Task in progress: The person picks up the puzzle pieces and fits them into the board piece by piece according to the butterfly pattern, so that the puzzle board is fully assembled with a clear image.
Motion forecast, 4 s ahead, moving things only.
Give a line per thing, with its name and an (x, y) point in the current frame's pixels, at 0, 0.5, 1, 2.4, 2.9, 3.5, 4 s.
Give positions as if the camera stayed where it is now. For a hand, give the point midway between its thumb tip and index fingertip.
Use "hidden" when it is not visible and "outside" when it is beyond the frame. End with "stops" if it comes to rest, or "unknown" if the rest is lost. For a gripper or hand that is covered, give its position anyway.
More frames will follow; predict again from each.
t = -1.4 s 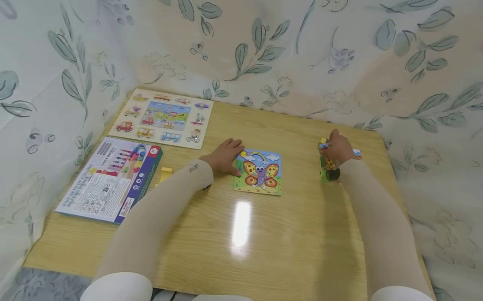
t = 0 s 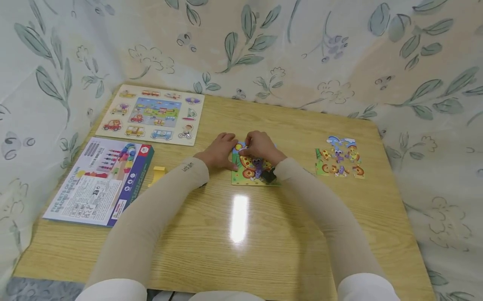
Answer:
rainbow puzzle piece: (334, 140) (334, 140) (334, 140) (254, 147) (256, 147) stops
right hand: (245, 149) (260, 140) unknown

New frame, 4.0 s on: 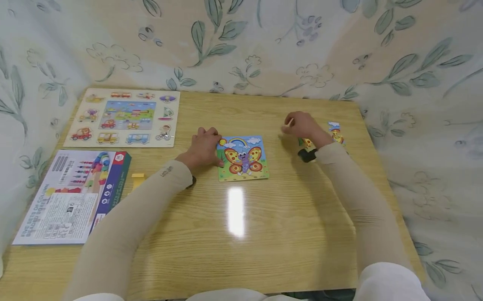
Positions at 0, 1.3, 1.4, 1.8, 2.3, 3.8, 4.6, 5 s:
tree and wing puzzle piece: hidden (247, 150) (240, 153) (228, 154) stops
butterfly face puzzle piece: (320, 139) (320, 139) (320, 139) (320, 139) (320, 139) (309, 133) (245, 155) (244, 156)
right hand: (285, 128) (252, 146) (243, 150) (233, 154) (232, 152) (312, 131) (245, 151) (246, 153)

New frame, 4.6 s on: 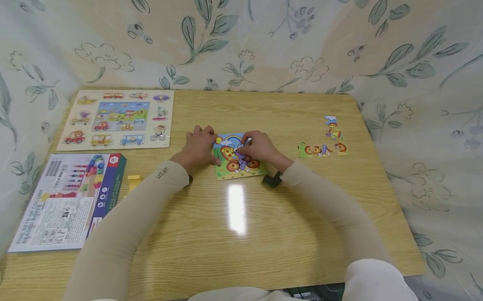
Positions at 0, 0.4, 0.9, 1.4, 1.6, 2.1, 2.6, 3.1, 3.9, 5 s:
cloud corner puzzle piece: (331, 120) (331, 120) (331, 120) (331, 120) (331, 120) (330, 118) (329, 118) (268, 127) (250, 138) (252, 139)
right hand: (241, 149) (243, 150) (243, 150) (305, 114) (332, 108) (335, 116) (333, 118) (271, 125) (251, 136) (307, 153)

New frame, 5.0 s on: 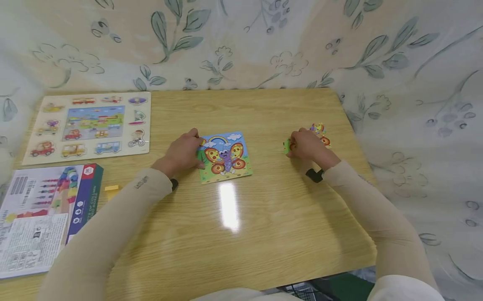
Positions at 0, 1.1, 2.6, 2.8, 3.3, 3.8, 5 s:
green corner puzzle piece: (288, 146) (212, 172) stops
butterfly tail puzzle piece: (305, 145) (305, 145) (305, 145) (305, 144) (305, 143) (305, 147) (230, 154)
right hand: (291, 149) (223, 162) (236, 150) (284, 137) (308, 146) (310, 148) (238, 152)

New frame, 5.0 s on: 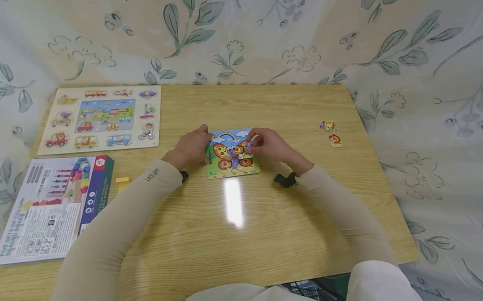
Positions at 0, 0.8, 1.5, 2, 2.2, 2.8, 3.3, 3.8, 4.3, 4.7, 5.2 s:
butterfly tail puzzle piece: (239, 150) (234, 162) stops
yellow wing puzzle piece: (328, 125) (328, 125) (328, 125) (327, 125) (326, 125) (288, 125) (248, 144) stops
right hand: (247, 148) (236, 159) (242, 154) unknown

